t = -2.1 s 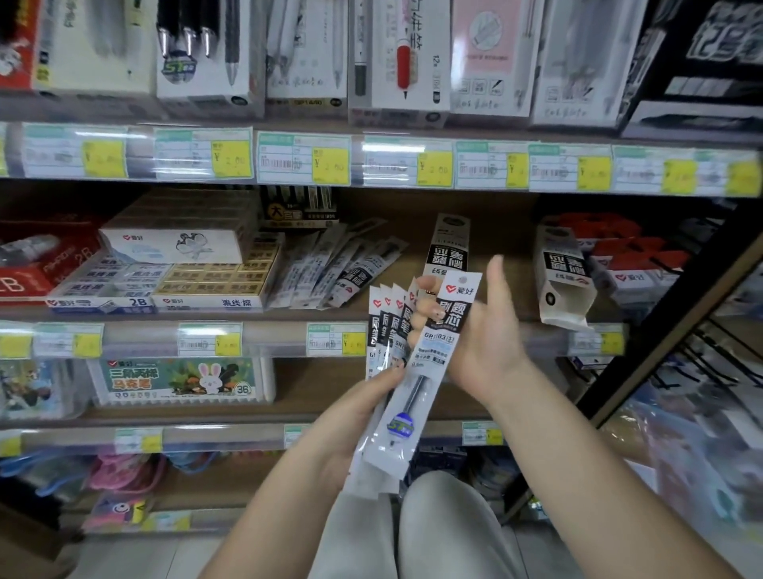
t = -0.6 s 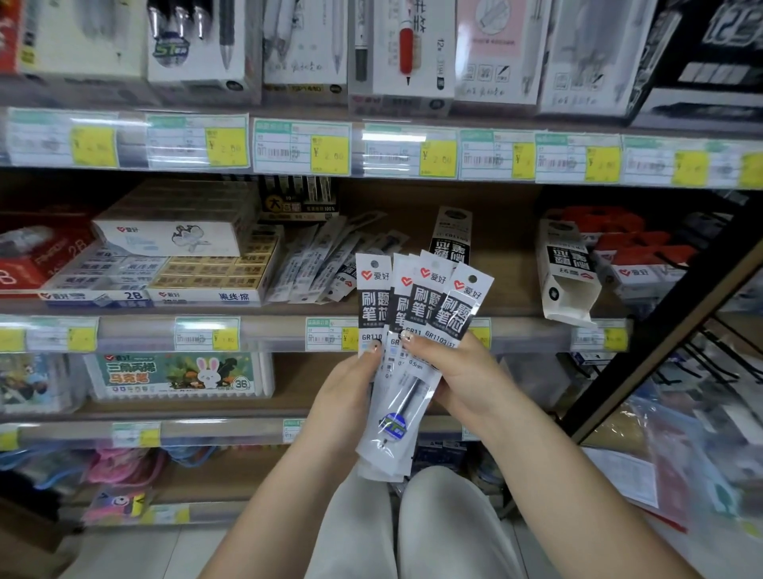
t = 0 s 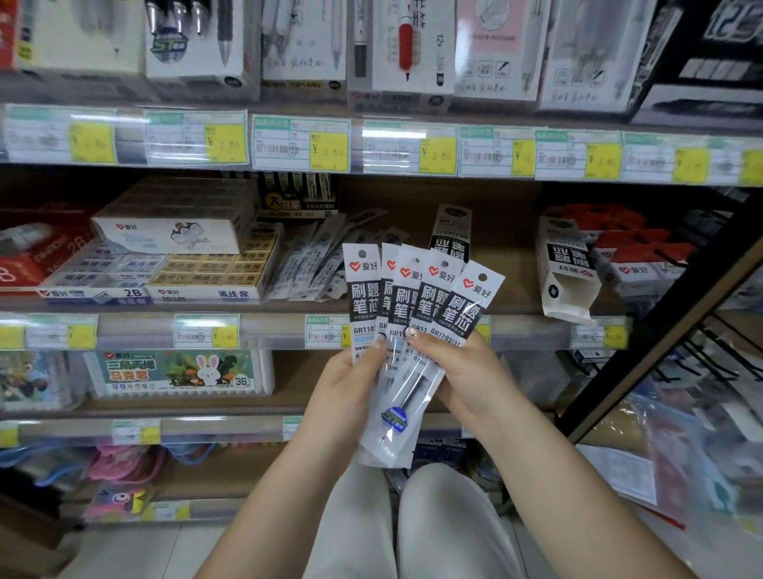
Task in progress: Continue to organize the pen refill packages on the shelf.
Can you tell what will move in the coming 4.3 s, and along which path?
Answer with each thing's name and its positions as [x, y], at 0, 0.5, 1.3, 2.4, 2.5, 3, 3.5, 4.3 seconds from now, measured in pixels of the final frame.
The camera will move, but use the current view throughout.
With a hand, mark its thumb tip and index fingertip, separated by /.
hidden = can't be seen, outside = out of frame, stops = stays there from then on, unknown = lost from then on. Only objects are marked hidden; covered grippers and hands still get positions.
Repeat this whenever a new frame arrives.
left hand: [385, 333]/[414, 340] [385, 342]/[409, 337] [383, 334]/[400, 327] [381, 345]/[405, 336] [386, 349]/[407, 334] [386, 349]/[405, 333] [397, 356]/[408, 337] [408, 363]/[414, 344]

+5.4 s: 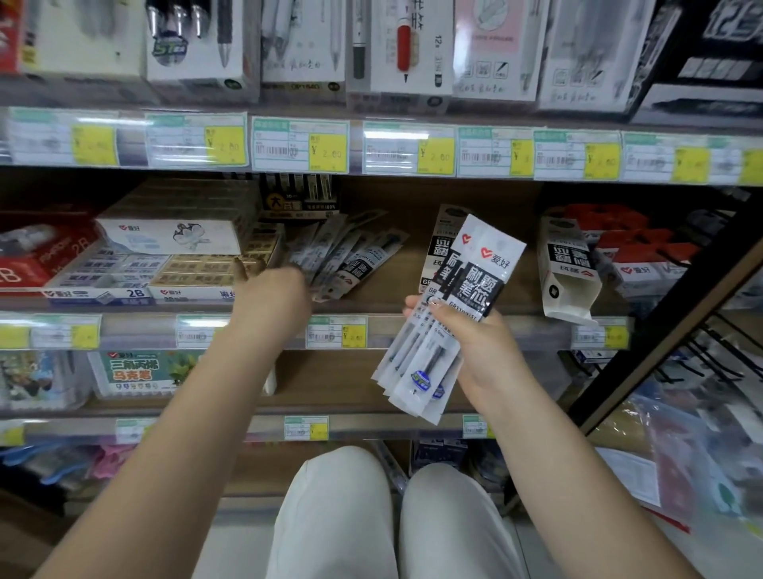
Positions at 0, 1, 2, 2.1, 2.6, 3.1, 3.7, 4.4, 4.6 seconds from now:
bunch of pen refill packets: [447, 320] [451, 316] [418, 350] [437, 339] [455, 342] [456, 334] [430, 302] [464, 322] [462, 323]
single pen refill packet: hidden hidden [374, 293] [405, 281] [418, 282] [419, 270] [394, 249] [444, 251] [445, 251]
single pen refill packet: hidden hidden hidden hidden [314, 248] [314, 237] [370, 274] [421, 279] [422, 277]
left hand: [289, 291]/[287, 292] [231, 215]/[240, 198] [343, 235]/[343, 190] [331, 261]/[331, 232] [302, 285]/[296, 277] [276, 236]/[270, 232] [359, 239]/[352, 239] [330, 297]/[334, 284] [318, 284]/[331, 277]
right hand: [428, 302]/[418, 288] [426, 302]/[418, 289] [382, 350]/[378, 326] [404, 331]/[399, 312] [425, 316]/[432, 286] [423, 314]/[431, 290] [397, 299]/[409, 275] [430, 306]/[441, 294] [431, 307]/[439, 292]

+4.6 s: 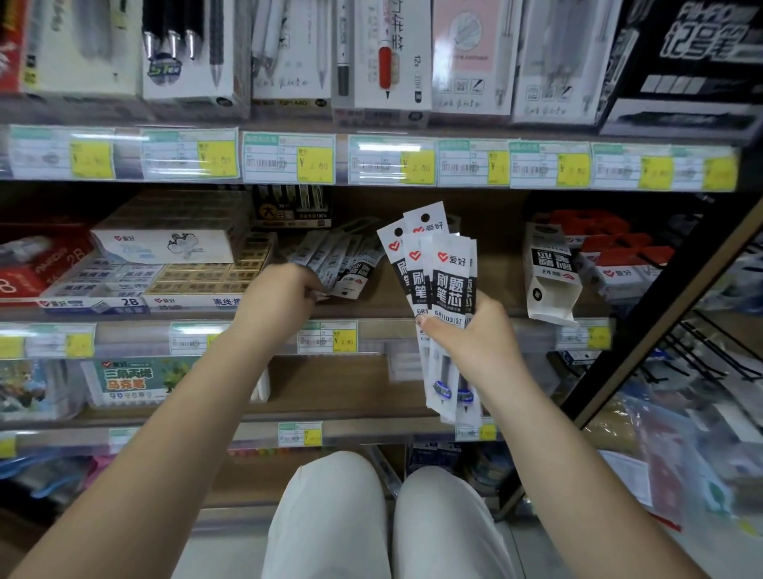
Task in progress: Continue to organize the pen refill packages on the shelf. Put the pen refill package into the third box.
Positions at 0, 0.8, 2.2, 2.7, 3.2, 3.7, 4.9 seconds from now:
bunch of pen refill packets: [447, 325] [449, 309] [424, 369] [450, 400] [485, 426] [485, 425] [747, 289]
single pen refill packet: [429, 257] [443, 244] hidden hidden hidden hidden hidden
single pen refill packet: [330, 263] [335, 235] hidden hidden hidden hidden hidden
left hand: [309, 291]/[323, 284] [276, 233]/[282, 227] [451, 348]/[455, 335] [460, 393]/[470, 383] [502, 433]/[501, 412] [488, 451]/[494, 445] [545, 270]/[526, 247]
right hand: [418, 311]/[425, 295] [419, 301]/[429, 278] [400, 377]/[397, 332] [441, 379]/[478, 319] [459, 405]/[479, 397] [468, 394]/[492, 400] [704, 254]/[707, 241]

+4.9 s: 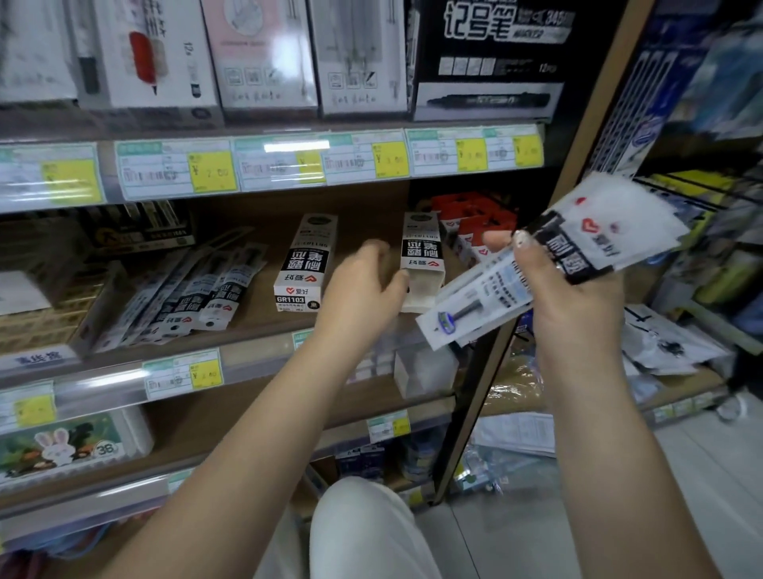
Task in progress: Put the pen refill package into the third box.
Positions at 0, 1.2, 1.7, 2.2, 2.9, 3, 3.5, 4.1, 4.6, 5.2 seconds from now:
bunch of pen refill packets: [548, 263] hidden [447, 363] [457, 393] [381, 352] [383, 348] [412, 337] [384, 345] [384, 368] [367, 367]
open white refill box: [422, 259] [333, 418] [354, 498] [336, 479] [352, 494] [355, 503] [355, 492] [359, 490] [351, 488] [355, 498]
left hand: [403, 264]/[387, 243] [299, 346]/[276, 369] [345, 432]/[328, 445] [325, 406]/[318, 412] [344, 397]/[343, 405] [345, 395]/[352, 396] [337, 400]/[329, 415] [339, 397]/[354, 402] [324, 395]/[336, 406] [321, 394]/[338, 404]

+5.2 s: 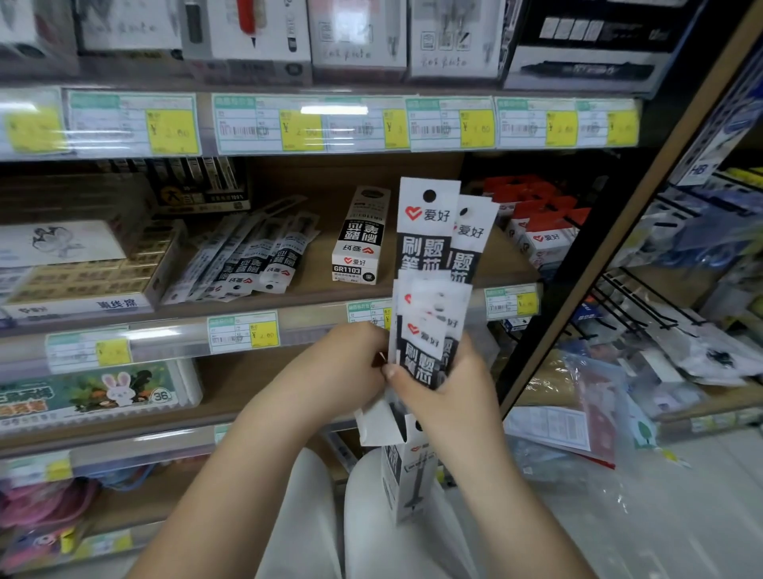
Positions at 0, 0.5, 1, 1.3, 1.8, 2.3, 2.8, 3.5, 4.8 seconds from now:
bunch of pen refill packets: [429, 340] [431, 353] [450, 356] [452, 356] [442, 383] [415, 408] hidden hidden hidden
open white refill box: [407, 466] [409, 466] [412, 467] [415, 468] [415, 467] [413, 460] [409, 413] [421, 264] [459, 249]
small bunch of pen refill packets: [269, 257] [269, 257] [269, 257] [269, 257] [269, 257] [269, 257] [269, 257] [269, 257] [285, 236]
left hand: [376, 363]/[392, 374] [380, 362]/[398, 366] [391, 368]/[406, 380] [397, 372]/[408, 377] [401, 374]/[406, 382] [408, 371]/[404, 383] [394, 344]/[387, 363] [370, 258]/[381, 263] [284, 265]/[263, 250]
right hand: [383, 364]/[407, 330] [380, 388]/[398, 341] [398, 372]/[400, 351] [400, 390]/[400, 363] [397, 398]/[397, 377] [409, 402]/[420, 404] [422, 355]/[419, 353] [471, 261]/[464, 241] [386, 271]/[385, 236]

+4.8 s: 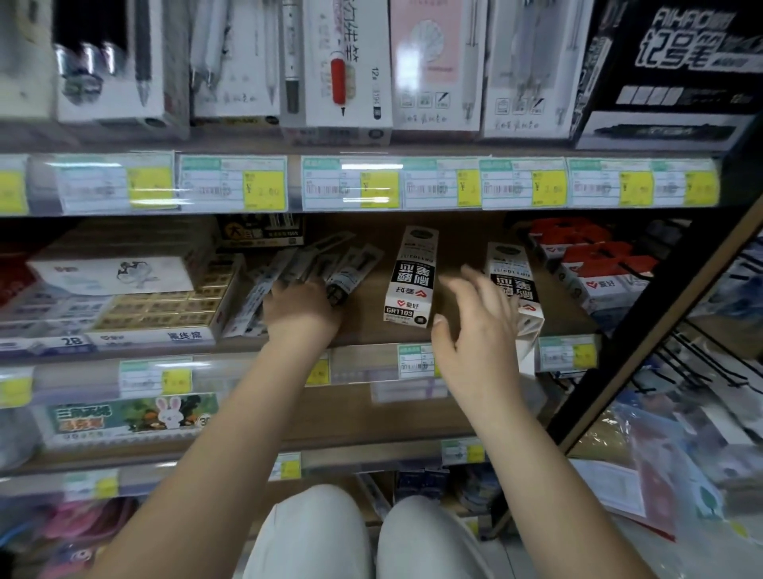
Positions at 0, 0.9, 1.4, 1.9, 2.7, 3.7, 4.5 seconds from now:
small bunch of pen refill packets: [340, 275] [331, 276] [352, 252] [374, 314] [371, 339] [325, 314] [362, 297]
left hand: [335, 301]/[314, 285] [328, 290]/[324, 279] [302, 286]/[298, 263] [315, 326]/[326, 296] [333, 369]/[284, 323] [277, 277]/[286, 296] [320, 316]/[319, 298]
right hand: [440, 316]/[441, 281] [441, 320]/[442, 284] [424, 315]/[425, 279] [406, 293]/[430, 250] [437, 328]/[441, 329] [343, 331]/[329, 336] [375, 318]/[366, 321]

